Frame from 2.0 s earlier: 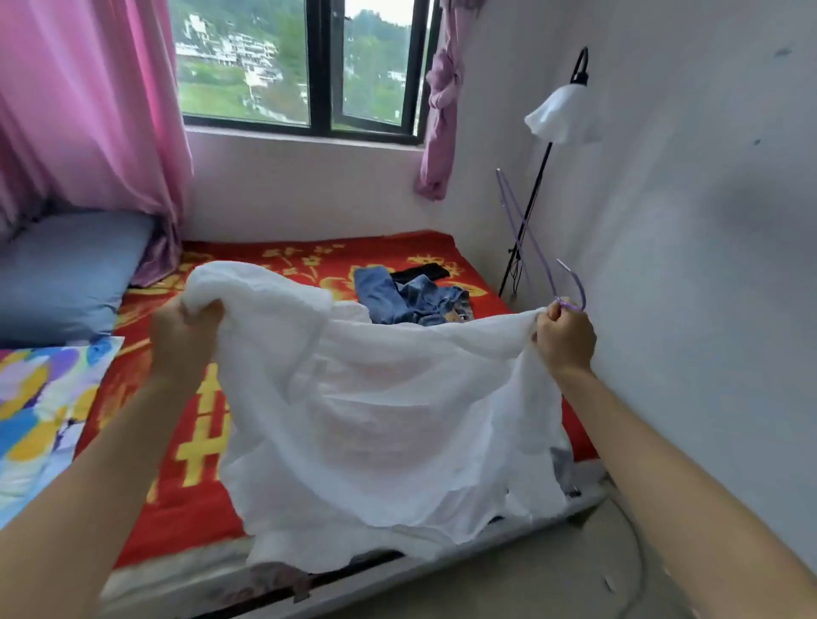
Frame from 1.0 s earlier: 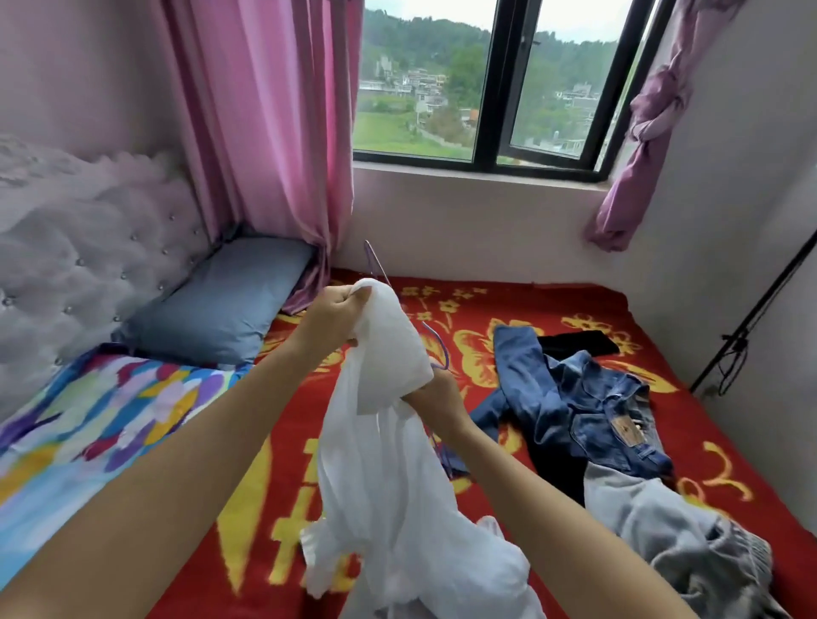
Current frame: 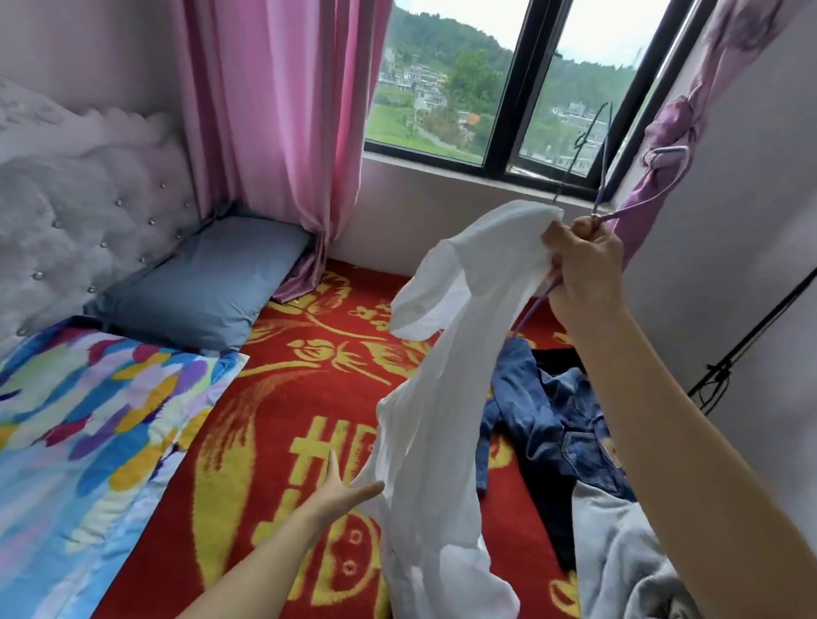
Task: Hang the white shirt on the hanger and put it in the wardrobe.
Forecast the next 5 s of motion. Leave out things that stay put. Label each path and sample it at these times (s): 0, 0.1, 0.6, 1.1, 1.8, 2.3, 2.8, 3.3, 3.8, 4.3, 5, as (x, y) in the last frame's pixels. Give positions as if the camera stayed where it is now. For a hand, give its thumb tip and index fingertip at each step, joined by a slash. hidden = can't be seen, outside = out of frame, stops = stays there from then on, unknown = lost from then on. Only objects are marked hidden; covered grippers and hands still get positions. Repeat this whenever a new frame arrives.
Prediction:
white shirt: (440, 408) (452, 410) (497, 410) (556, 416) (510, 539) (514, 529) (497, 434) (459, 499) (387, 527) (405, 446) (404, 502)
purple wire hanger: (594, 230) (605, 232) (672, 233) (763, 254) (723, 455) (536, 388) (620, 198) (587, 357) (403, 432) (474, 282) (508, 367)
left hand: (397, 475)/(335, 448) (412, 476)/(363, 454) (430, 491)/(379, 469) (478, 493)/(425, 478) (506, 425)/(502, 417) (512, 392)/(517, 389) (440, 415)/(416, 425) (412, 368)/(395, 377) (345, 365)/(348, 371) (312, 376)/(312, 361) (336, 370)/(344, 357)
right hand: (539, 228)/(580, 235) (562, 231)/(600, 242) (621, 224)/(656, 239) (686, 247)/(714, 250) (665, 414)/(706, 410) (515, 402)/(538, 394) (604, 242)/(639, 245) (567, 385)/(584, 389) (384, 463)/(416, 442) (463, 304)/(496, 298) (491, 378)/(518, 380)

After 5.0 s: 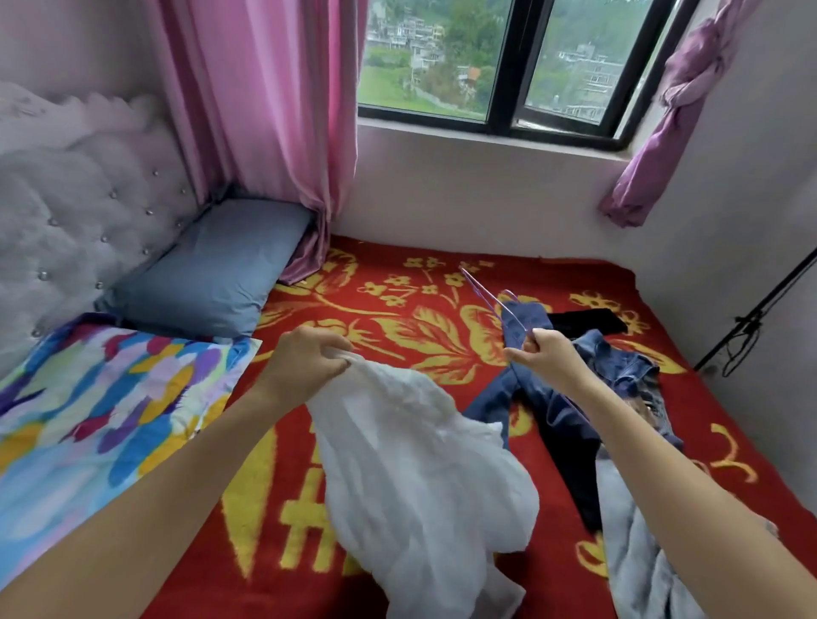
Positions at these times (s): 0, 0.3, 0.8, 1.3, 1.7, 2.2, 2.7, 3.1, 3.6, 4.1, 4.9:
white shirt: (421, 485) (386, 500) (390, 488) (383, 491) (384, 492) (371, 473) (351, 442) (325, 436) (336, 434) (347, 451) (364, 414)
purple wire hanger: (523, 338) (514, 369) (485, 408) (474, 417) (452, 441) (434, 406) (447, 300) (436, 253) (321, 281) (334, 244) (350, 301)
left hand: (340, 354)/(348, 340) (325, 325)/(337, 305) (337, 309)/(340, 292) (314, 309)/(312, 291) (354, 334)/(362, 311) (388, 364)/(387, 339) (341, 258)/(329, 268) (307, 219)/(324, 183) (175, 282)/(169, 269) (214, 260)/(202, 256) (218, 292)/(236, 286)
right hand: (505, 350)/(535, 351) (522, 342)/(560, 373) (490, 387)/(529, 415) (506, 411)/(532, 432) (450, 422)/(487, 447) (454, 389)/(482, 427) (479, 407)/(476, 400) (360, 435)/(364, 437) (461, 386)/(474, 363) (466, 426)/(476, 441) (531, 255)/(529, 265)

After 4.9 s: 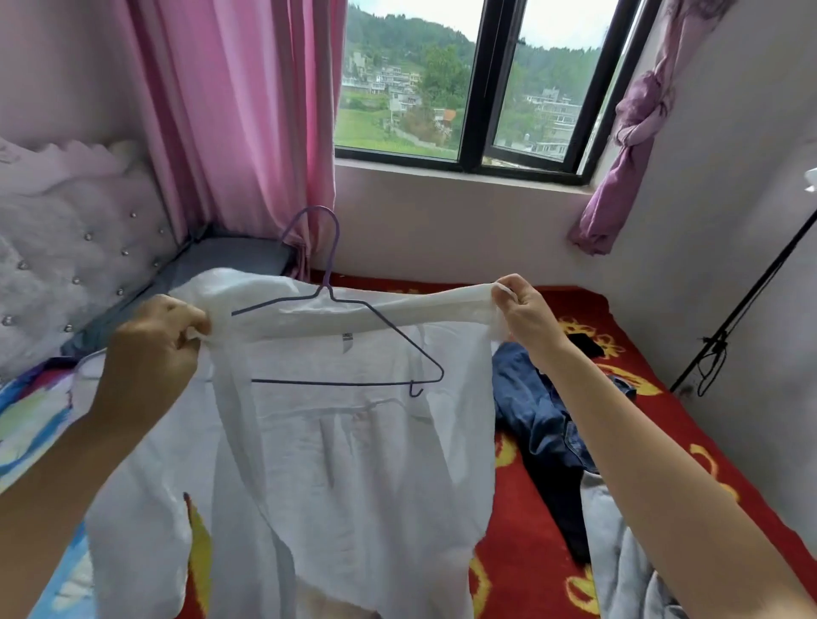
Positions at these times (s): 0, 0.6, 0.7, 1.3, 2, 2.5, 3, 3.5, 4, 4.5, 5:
white shirt: (332, 453) (331, 410) (329, 401) (330, 427) (355, 418) (355, 436) (346, 453) (277, 476) hidden hidden hidden
purple wire hanger: (319, 338) (325, 272) (326, 268) (337, 300) (370, 290) (364, 310) (363, 318) (250, 318) hidden hidden hidden
left hand: (183, 335)/(201, 328) (209, 300)/(229, 289) (205, 289)/(220, 279) (222, 294)/(247, 315) (256, 295)/(263, 308) (243, 294)/(226, 321) (165, 316)/(159, 314) (15, 397)/(5, 382) unknown
right hand: (493, 288)/(491, 298) (425, 274)/(415, 253) (464, 248)/(467, 242) (429, 283)/(439, 292) (457, 279)/(451, 256) (451, 287)/(446, 270) (448, 308)/(446, 274) (364, 245)/(340, 236) unknown

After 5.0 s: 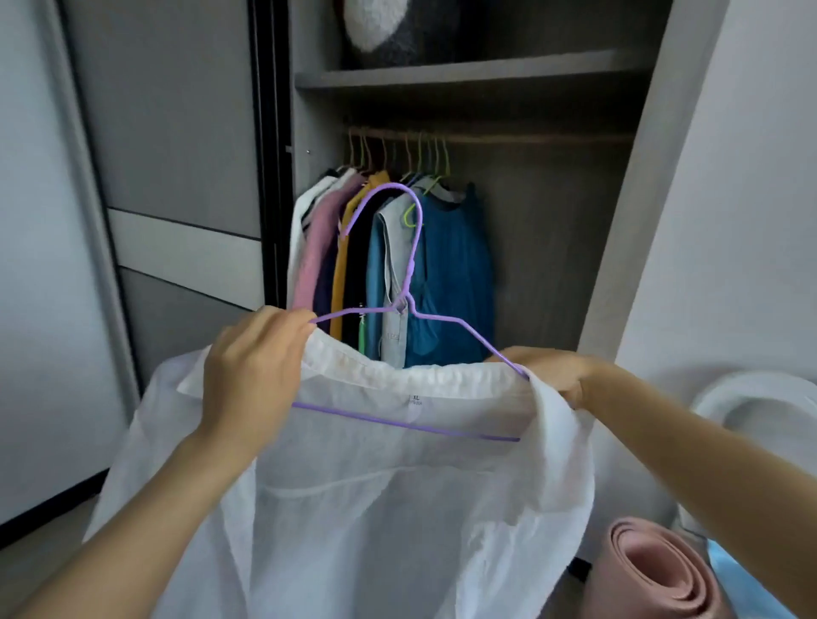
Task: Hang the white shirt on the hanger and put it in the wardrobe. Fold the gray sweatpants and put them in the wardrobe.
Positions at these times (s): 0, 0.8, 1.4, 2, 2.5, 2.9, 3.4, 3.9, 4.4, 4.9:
white shirt: (370, 491) (469, 359) (464, 280) (424, 242) (423, 247) (404, 250) hidden hidden hidden hidden
purple wire hanger: (402, 357) (497, 276) (470, 221) (435, 166) (426, 172) (409, 175) hidden hidden hidden hidden
left hand: (304, 318)/(308, 311) (415, 301)/(384, 266) (413, 248)/(396, 229) (372, 191)/(374, 182) (360, 194)/(366, 190) (405, 220)/(407, 211) (514, 336)/(524, 342) outside outside unknown
right hand: (476, 403)/(474, 409) (511, 277)/(521, 286) (493, 234)/(484, 223) (457, 166)/(449, 169) (443, 183)/(439, 185) (458, 196)/(452, 208) (589, 365)/(608, 360) unknown

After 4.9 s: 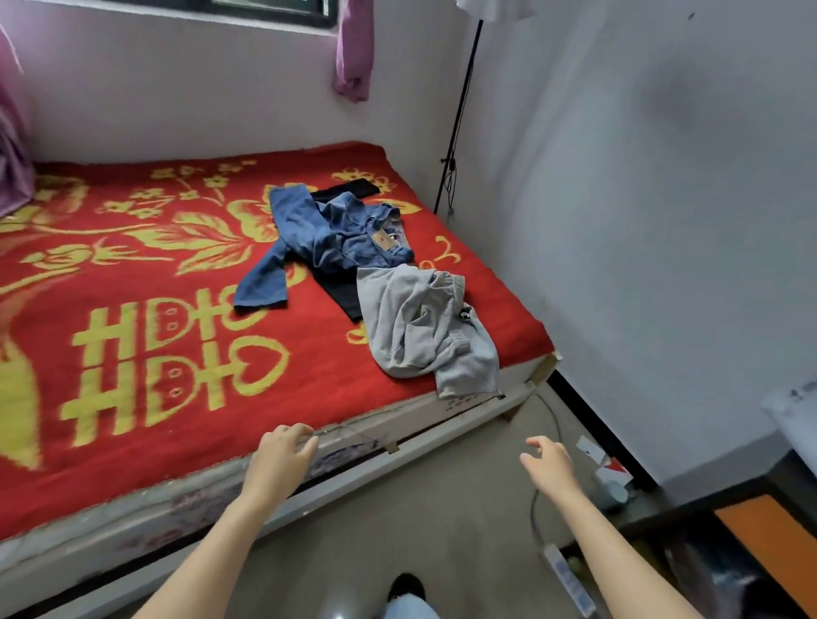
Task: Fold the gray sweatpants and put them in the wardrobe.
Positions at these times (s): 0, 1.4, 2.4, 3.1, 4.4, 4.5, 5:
gray sweatpants: (424, 325) (424, 325) (417, 341) (429, 275) (351, 214) (347, 222) (285, 307)
left hand: (315, 431)/(314, 427) (418, 309)/(421, 314) (416, 289)/(418, 292) (439, 227)/(401, 220) (328, 200)/(304, 216) (306, 183)/(291, 180) (197, 270)/(202, 246)
right hand: (525, 455)/(527, 441) (487, 324)/(485, 325) (448, 285)/(453, 290) (425, 202)/(439, 201) (357, 67)/(372, 64) (353, 83)/(374, 79) (240, 163)/(265, 161)

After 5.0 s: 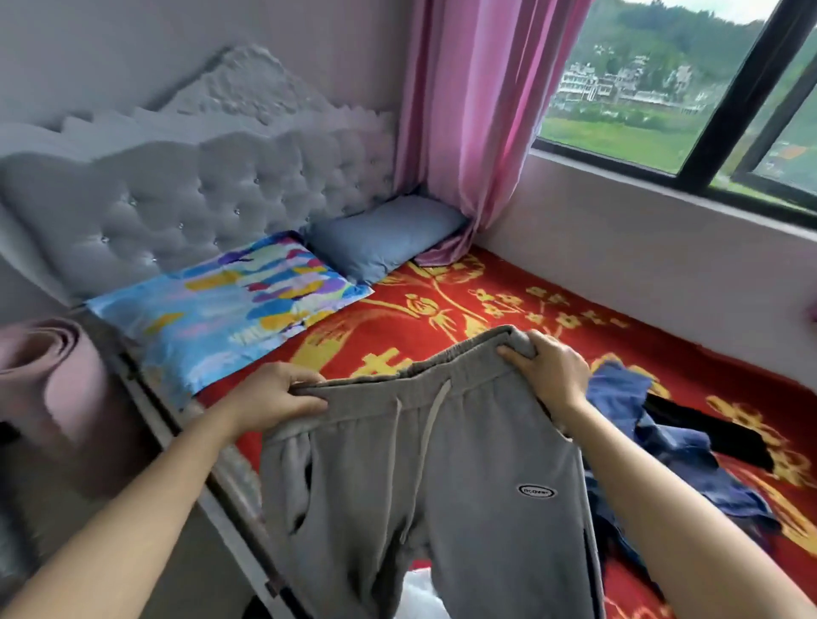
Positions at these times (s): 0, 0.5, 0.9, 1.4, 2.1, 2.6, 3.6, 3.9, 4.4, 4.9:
gray sweatpants: (440, 491) (309, 337) (272, 347) (272, 347) (272, 347) (291, 358) (297, 340) (293, 342) (299, 348) (291, 354)
left hand: (333, 409)/(343, 398) (191, 245)/(195, 241) (191, 300)/(176, 282) (238, 342)/(235, 324) (335, 359)/(343, 340) (336, 367)/(351, 362) (301, 407)/(323, 380) (266, 438)/(295, 414) (262, 432)/(293, 418) (253, 419)/(273, 399)
right hand: (500, 342)/(532, 356) (292, 184)/(315, 187) (261, 297)/(287, 277) (317, 369)/(337, 364) (404, 414)/(424, 416) (400, 444)/(410, 442) (396, 435)/(426, 446) (383, 473)/(394, 482) (414, 513)/(430, 525) (339, 473)/(344, 479)

